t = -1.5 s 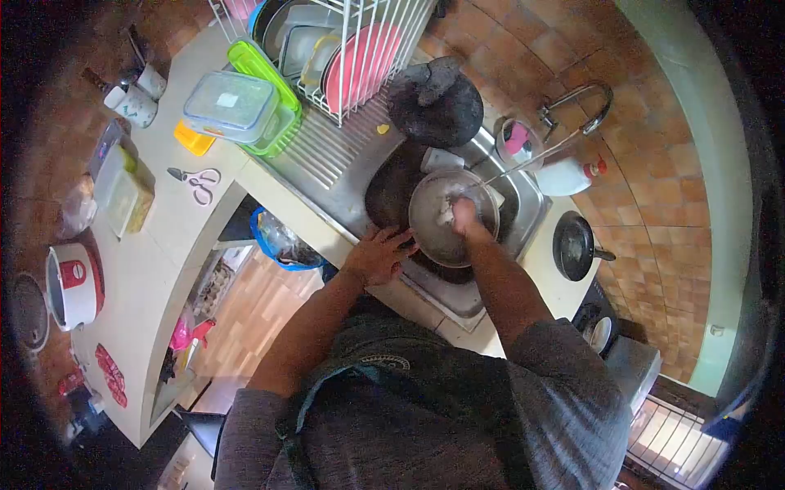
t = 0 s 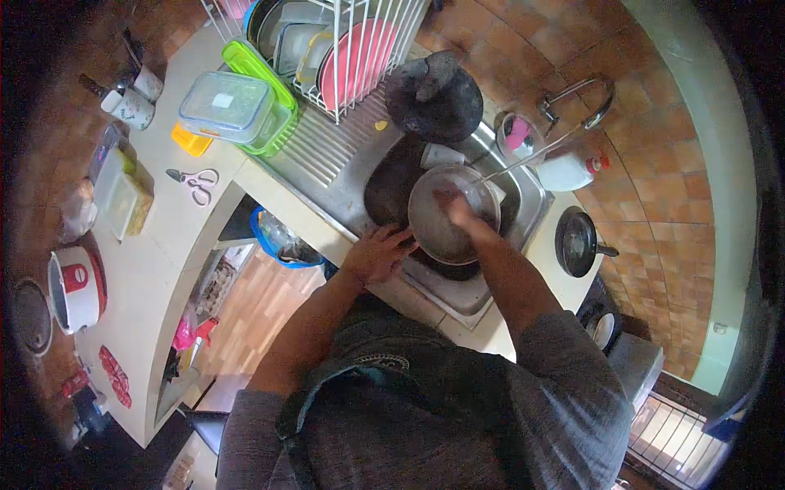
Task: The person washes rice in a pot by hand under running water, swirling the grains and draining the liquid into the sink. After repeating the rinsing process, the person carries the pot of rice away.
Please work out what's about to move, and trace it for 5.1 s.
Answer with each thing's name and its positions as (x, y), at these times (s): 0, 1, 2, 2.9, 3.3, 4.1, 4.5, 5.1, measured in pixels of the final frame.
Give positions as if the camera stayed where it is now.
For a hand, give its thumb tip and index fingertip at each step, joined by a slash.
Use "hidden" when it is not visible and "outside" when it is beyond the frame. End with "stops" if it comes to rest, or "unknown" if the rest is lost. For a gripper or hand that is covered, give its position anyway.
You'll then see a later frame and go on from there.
right hand: (435, 195)/(438, 189) (436, 202)/(428, 203) (433, 235)/(434, 227) (438, 238)/(434, 236) (440, 218)/(434, 217) (426, 206)/(431, 206) (425, 238)/(423, 233) (439, 208)/(436, 214)

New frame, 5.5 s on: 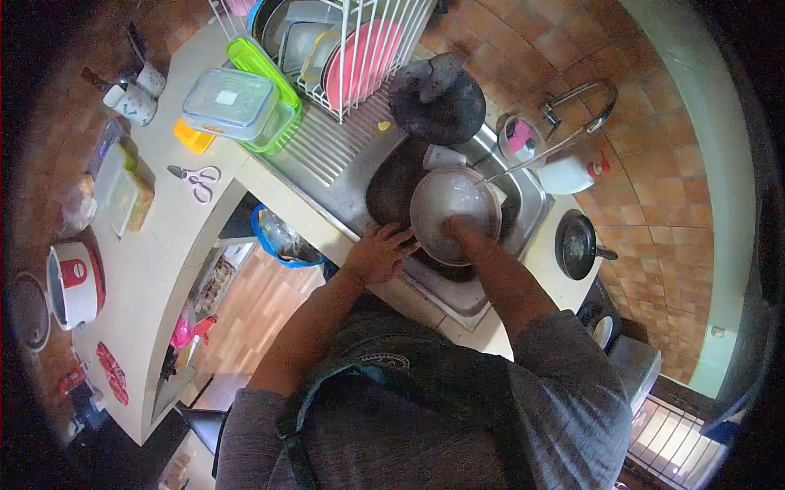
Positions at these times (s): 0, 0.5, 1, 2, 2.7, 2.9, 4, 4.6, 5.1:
right hand: (430, 215)/(425, 219) (428, 220)/(419, 221) (442, 215)/(442, 208) (447, 225)/(440, 229) (441, 220)/(440, 220) (436, 227)/(436, 227) (438, 232)/(436, 231) (450, 213)/(451, 205) (433, 213)/(434, 210)

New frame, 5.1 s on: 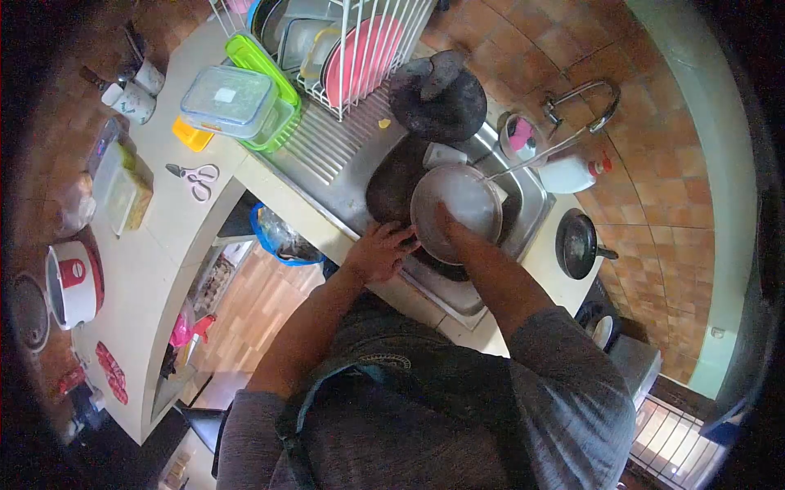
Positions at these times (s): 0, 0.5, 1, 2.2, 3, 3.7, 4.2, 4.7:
right hand: (433, 211)/(434, 208) (440, 230)/(439, 233) (442, 214)/(435, 216) (437, 216)/(431, 215) (445, 199)/(449, 198) (437, 229)/(439, 219) (450, 228)/(445, 212) (446, 215)/(440, 214)

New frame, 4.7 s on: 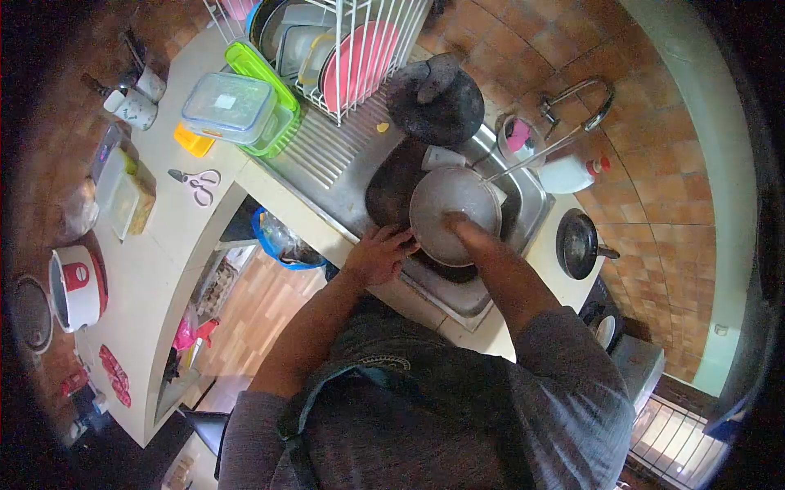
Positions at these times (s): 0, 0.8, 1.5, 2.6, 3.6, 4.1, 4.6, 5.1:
right hand: (446, 218)/(441, 217) (446, 208)/(440, 208) (426, 204)/(428, 196) (453, 236)/(446, 230) (444, 233)/(438, 231) (443, 224)/(440, 223) (442, 204)/(436, 203) (416, 205)/(413, 200)

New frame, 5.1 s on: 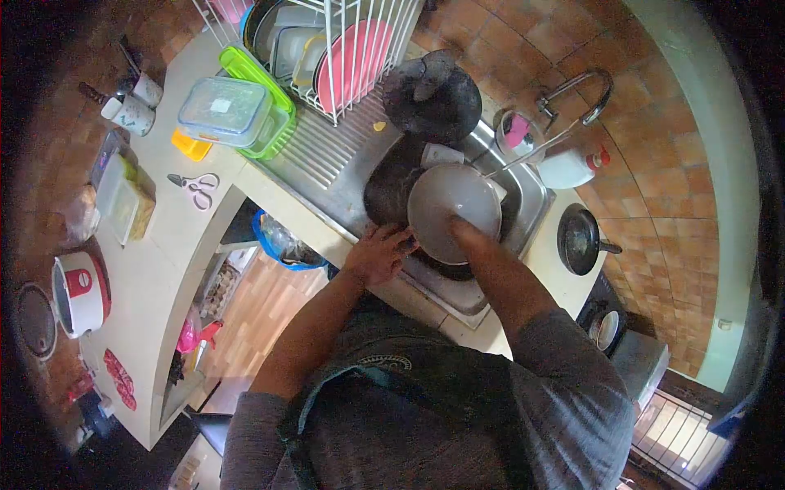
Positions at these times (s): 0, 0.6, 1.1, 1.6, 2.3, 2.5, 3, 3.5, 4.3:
right hand: (415, 203)/(412, 198) (437, 226)/(434, 220) (440, 219)/(439, 214) (436, 225)/(436, 215) (436, 226)/(434, 212) (440, 220)/(437, 205) (439, 204)/(441, 204) (433, 208)/(436, 205) (438, 237)/(426, 231)

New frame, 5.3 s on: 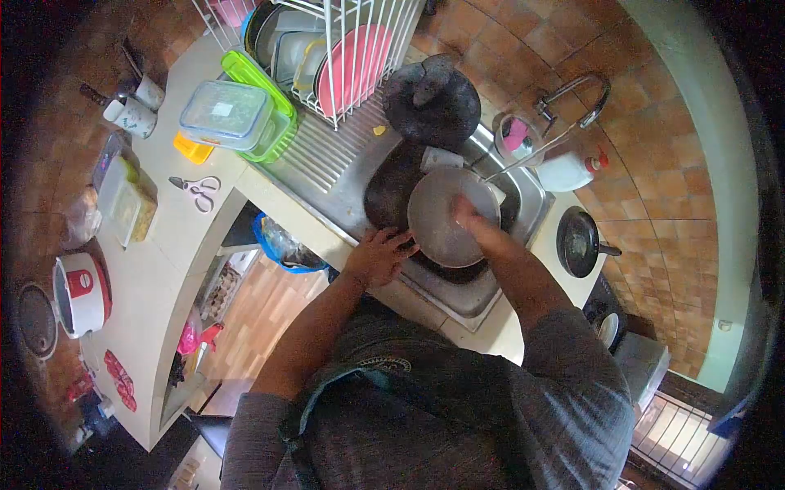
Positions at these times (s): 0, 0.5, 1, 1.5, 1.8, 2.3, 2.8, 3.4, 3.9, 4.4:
right hand: (450, 207)/(450, 197) (442, 225)/(440, 217) (435, 221)/(433, 214) (440, 217)/(437, 210) (455, 213)/(453, 207) (437, 208)/(439, 201) (429, 225)/(430, 216) (444, 226)/(443, 217) (447, 203)/(446, 202) (457, 190)/(448, 189)

